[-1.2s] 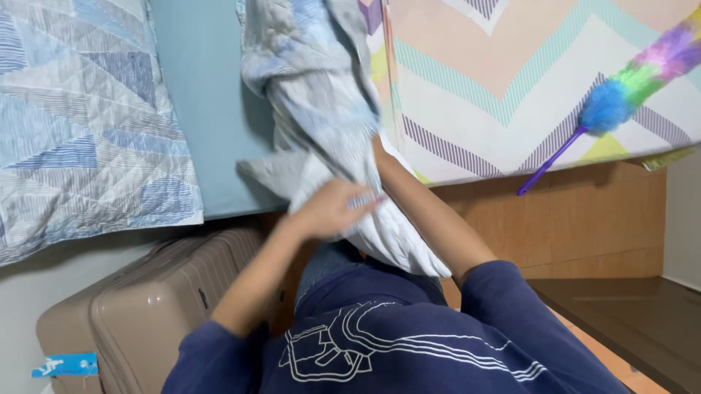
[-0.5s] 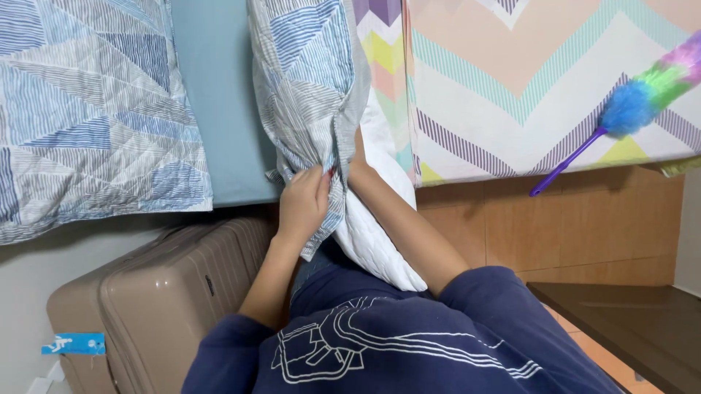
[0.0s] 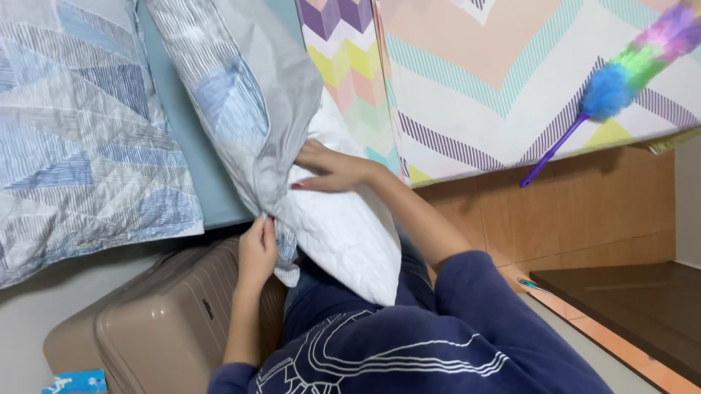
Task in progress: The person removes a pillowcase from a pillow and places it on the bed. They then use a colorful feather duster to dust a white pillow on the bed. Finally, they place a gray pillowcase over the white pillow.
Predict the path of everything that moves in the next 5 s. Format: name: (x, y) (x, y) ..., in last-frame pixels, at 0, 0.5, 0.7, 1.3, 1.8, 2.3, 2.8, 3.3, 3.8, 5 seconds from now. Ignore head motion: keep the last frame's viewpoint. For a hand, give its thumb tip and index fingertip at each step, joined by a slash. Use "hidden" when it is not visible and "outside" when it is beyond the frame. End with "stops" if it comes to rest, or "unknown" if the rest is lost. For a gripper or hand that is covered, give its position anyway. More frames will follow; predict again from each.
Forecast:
white quilted pillow: (337, 213) (338, 199) (339, 182) (380, 116) (368, 150) (372, 166) (344, 181) (355, 201) (348, 186) (400, 180)
gray pillowcase with blue patterned front: (246, 93) (250, 79) (237, 61) outside outside outside outside (343, 24) (339, 39) (383, 45)
left hand: (271, 221)/(273, 217) (281, 198)/(240, 174) (303, 184)/(279, 159) (310, 157)/(298, 146) (357, 62)/(354, 21) (345, 69)/(338, 32) (343, 32)/(357, 9) (379, 122)/(403, 100) (292, 114)/(260, 74) (344, 126)/(341, 87)
right hand: (299, 181)/(284, 156) (357, 169)/(349, 172) (367, 156)/(361, 151) (370, 184)/(365, 179) (324, 216)/(323, 206) (409, 135)/(415, 109) (326, 159)/(342, 110) (354, 132)/(365, 105) (360, 135)/(362, 126) (449, 169)/(474, 154)

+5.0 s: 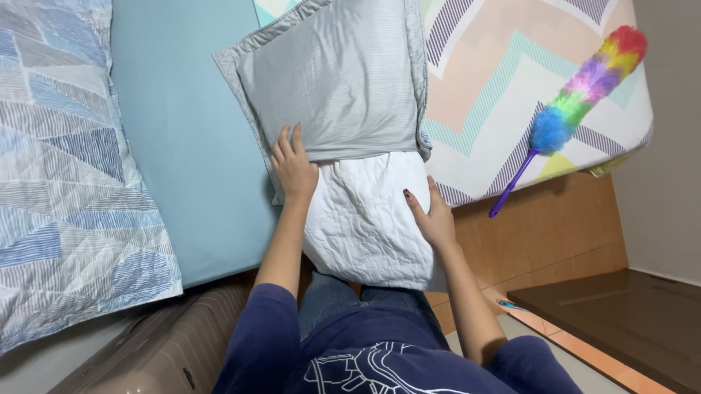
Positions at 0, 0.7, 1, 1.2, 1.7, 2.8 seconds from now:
white quilted pillow: (364, 208) (359, 226) (364, 214) (367, 207) (366, 209) (349, 229)
gray pillowcase with blue patterned front: (334, 82) (316, 105) (327, 96) (319, 98) (319, 95) (312, 109)
left hand: (306, 159)/(298, 123) (321, 198)/(323, 174) (296, 201)/(289, 176) (295, 207)/(283, 181) (288, 206)/(258, 178) (299, 270)/(286, 253)
right hand: (409, 194)/(431, 177) (372, 172)/(363, 148) (400, 155)/(385, 137) (410, 144)/(406, 116) (417, 149)/(420, 111) (419, 242)/(411, 249)

